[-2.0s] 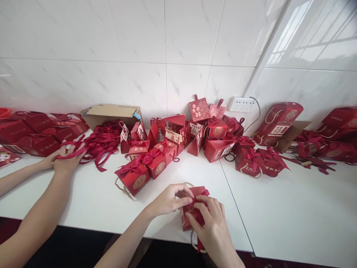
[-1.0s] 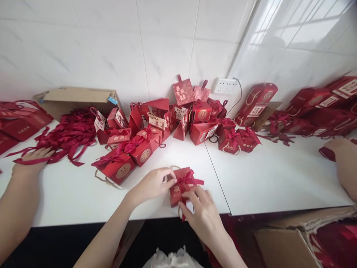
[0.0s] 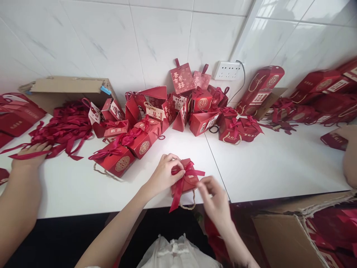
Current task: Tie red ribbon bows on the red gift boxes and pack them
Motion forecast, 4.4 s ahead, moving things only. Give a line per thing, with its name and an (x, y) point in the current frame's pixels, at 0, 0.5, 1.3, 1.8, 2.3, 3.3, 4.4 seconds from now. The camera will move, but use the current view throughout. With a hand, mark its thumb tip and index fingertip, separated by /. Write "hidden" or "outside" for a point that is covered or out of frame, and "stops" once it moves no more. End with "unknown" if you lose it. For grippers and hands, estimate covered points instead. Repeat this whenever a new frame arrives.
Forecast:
red gift box with bow and gold rope handles: (185, 179) (185, 178) (183, 177) (181, 177) (184, 178) (280, 212) outside
left hand: (184, 170)/(183, 172) (183, 170)/(182, 172) (173, 169)/(172, 172) (169, 169)/(168, 177) (169, 168)/(167, 178) (231, 167)/(231, 162) unknown
right hand: (195, 181)/(195, 185) (200, 178)/(207, 190) (189, 162)/(194, 170) (191, 163)/(195, 175) (198, 163)/(201, 175) (264, 226)/(321, 212) outside

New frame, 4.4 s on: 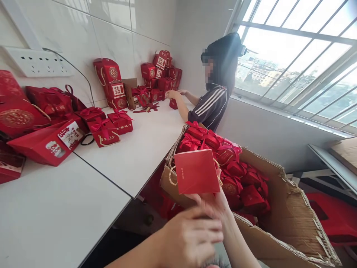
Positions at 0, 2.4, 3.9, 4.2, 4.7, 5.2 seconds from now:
left hand: (224, 265)/(227, 250) (61, 234)/(72, 216) unknown

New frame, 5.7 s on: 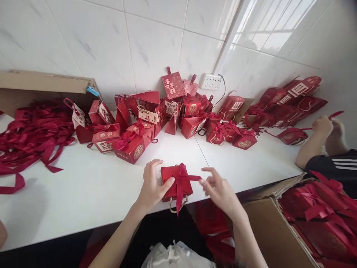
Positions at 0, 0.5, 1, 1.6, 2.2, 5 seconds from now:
left hand: (171, 176)/(164, 164) (169, 175)/(164, 182) (178, 190)/(167, 184) (173, 179)/(172, 181) (177, 169)/(168, 180) (171, 158)/(167, 152)
right hand: (196, 180)/(196, 172) (187, 173)/(192, 178) (192, 178)/(195, 187) (193, 181)/(197, 191) (193, 182)/(196, 191) unknown

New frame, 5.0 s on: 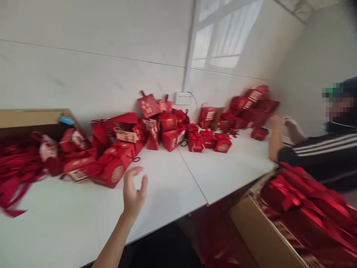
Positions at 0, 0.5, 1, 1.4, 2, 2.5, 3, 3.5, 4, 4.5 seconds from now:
red gift box with bow and gold emblem: (109, 170) (103, 173) (120, 187) (120, 198) (117, 198) (120, 198) (151, 187) (269, 217) (248, 212) (200, 178)
left hand: (146, 175)/(142, 170) (108, 181)/(85, 169) (106, 187)/(101, 183) (105, 195)/(109, 184) (100, 189)/(94, 205) (103, 189)/(100, 203) (148, 215)/(142, 220) (199, 208)/(198, 213) (198, 208)/(202, 192) (163, 211)/(170, 200)

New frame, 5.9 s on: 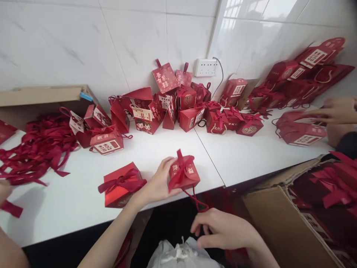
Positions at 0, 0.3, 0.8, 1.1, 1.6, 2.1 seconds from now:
red gift box with gold characters and red cord: (184, 173) (182, 175) (175, 175) (177, 174) (174, 176) (173, 179)
left hand: (180, 187)/(175, 156) (172, 175)/(171, 156) (167, 177)/(161, 163) (182, 190)/(183, 184) (164, 177)/(162, 174) (162, 168)/(157, 178)
right hand: (196, 243)/(191, 233) (212, 174)/(208, 177) (189, 195)/(189, 197) (188, 163)/(184, 164) (182, 161)/(185, 165) (185, 177)/(185, 176)

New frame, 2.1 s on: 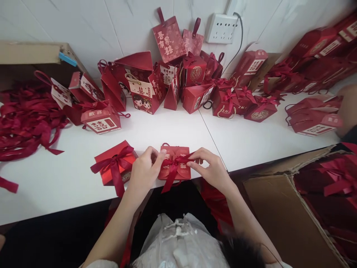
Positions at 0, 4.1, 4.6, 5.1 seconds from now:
left hand: (163, 151)/(158, 161) (167, 162)/(168, 155) (166, 162)/(167, 155) (169, 170)/(160, 173)

